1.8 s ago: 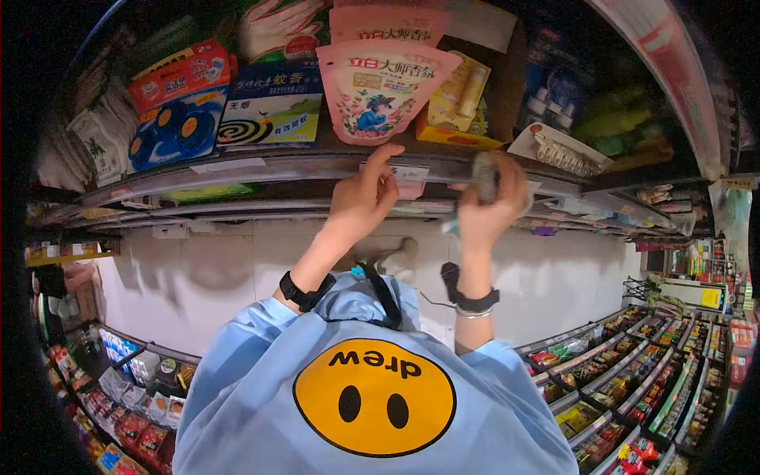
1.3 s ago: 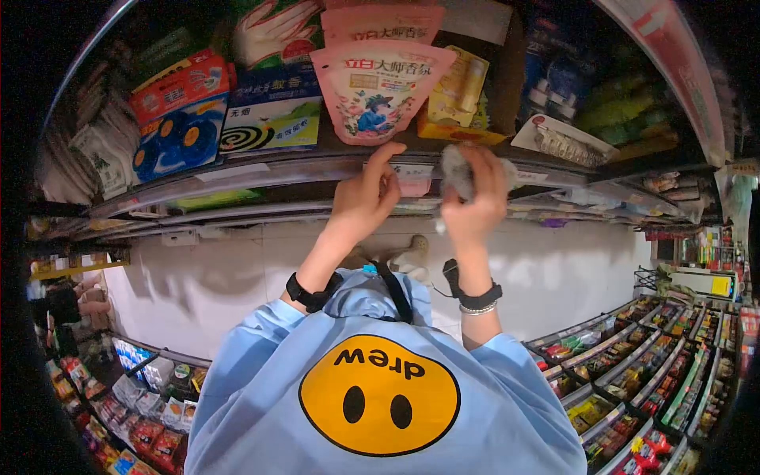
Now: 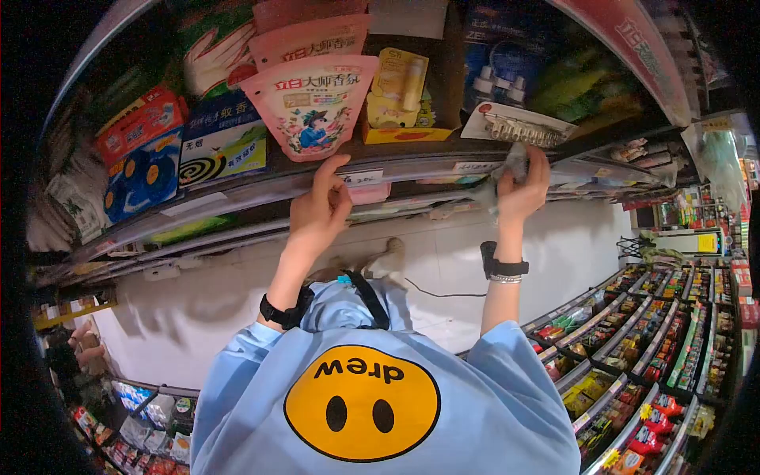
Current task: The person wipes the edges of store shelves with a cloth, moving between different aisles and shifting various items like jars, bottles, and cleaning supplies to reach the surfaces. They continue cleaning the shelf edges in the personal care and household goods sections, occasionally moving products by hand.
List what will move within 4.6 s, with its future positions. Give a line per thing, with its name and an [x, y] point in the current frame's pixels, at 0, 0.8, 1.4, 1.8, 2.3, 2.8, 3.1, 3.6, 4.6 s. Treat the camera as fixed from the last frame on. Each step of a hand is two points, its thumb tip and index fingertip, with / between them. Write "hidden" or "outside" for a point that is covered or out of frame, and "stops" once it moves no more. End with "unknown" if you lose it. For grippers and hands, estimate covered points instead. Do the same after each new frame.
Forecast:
gray cleaning cloth: [512, 167] [542, 163] [432, 172] [480, 165] [399, 175] [381, 173] [379, 172] [385, 174] [480, 170]
left hand: [344, 192]/[339, 156] [345, 191]/[340, 156] [345, 192]/[338, 157] [346, 192]/[340, 157] [354, 193]/[340, 157] [333, 199]/[320, 158] [329, 200]/[313, 164] [332, 205]/[314, 166] [321, 196]/[311, 161]
right hand: [512, 169]/[529, 145] [531, 169]/[554, 150] [422, 185]/[428, 151] [475, 173]/[490, 142] [390, 186]/[397, 147] [376, 186]/[375, 149] [372, 186]/[374, 150] [382, 182]/[387, 144] [481, 176]/[492, 142]

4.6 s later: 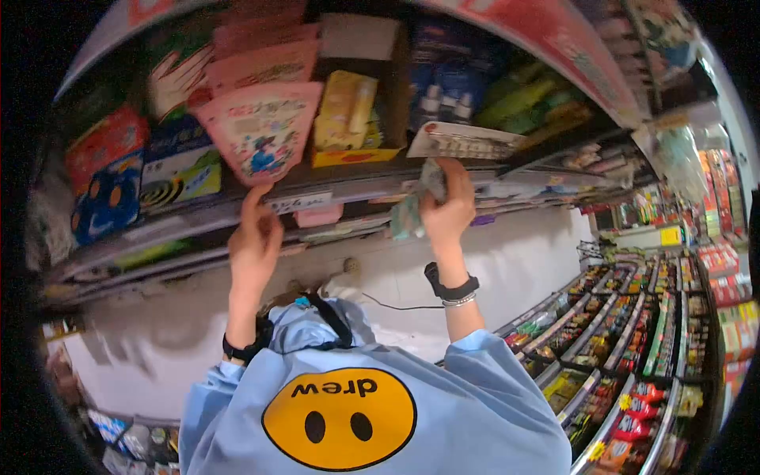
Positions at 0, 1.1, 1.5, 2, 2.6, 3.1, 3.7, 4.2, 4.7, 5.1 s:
gray cleaning cloth: [426, 188] [425, 184] [425, 185] [423, 185] [439, 196] [471, 196] [456, 201] [372, 289] [387, 278] [401, 268]
left hand: [273, 219]/[263, 186] [248, 204]/[243, 185] [250, 203]/[243, 185] [249, 207]/[243, 185] [250, 211]/[242, 184] [255, 211]/[243, 185] [259, 212]/[249, 186] [261, 209]/[249, 185] [258, 203]/[248, 185] [255, 198]/[245, 180]
right hand: [428, 193]/[438, 159] [405, 200]/[423, 162] [406, 200]/[421, 165] [408, 198]/[422, 167] [395, 207]/[428, 177] [448, 195]/[480, 178] [456, 198]/[485, 185] [382, 279]/[382, 266] [393, 333]/[395, 334] [402, 341]/[401, 344]

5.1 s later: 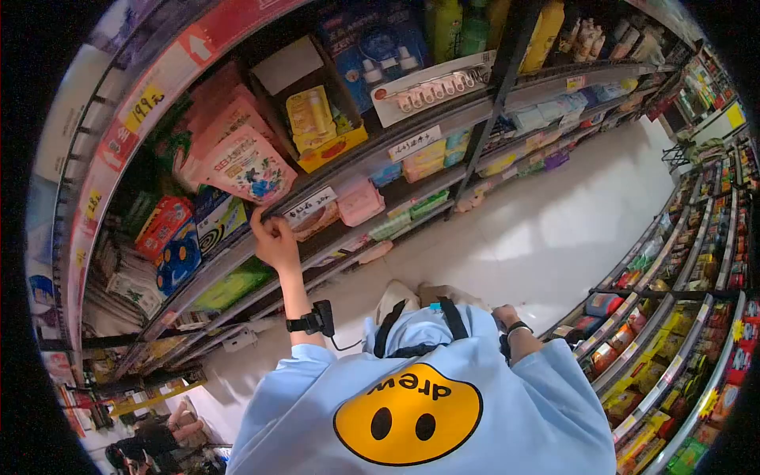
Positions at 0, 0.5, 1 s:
gray cleaning cloth: [450, 233] [458, 212] [267, 247]
left hand: [273, 215]/[259, 206] [275, 229]/[244, 213] [201, 285]/[186, 269]
right hand: [494, 309]/[496, 313] [463, 214]/[467, 194] [269, 257]/[257, 240]

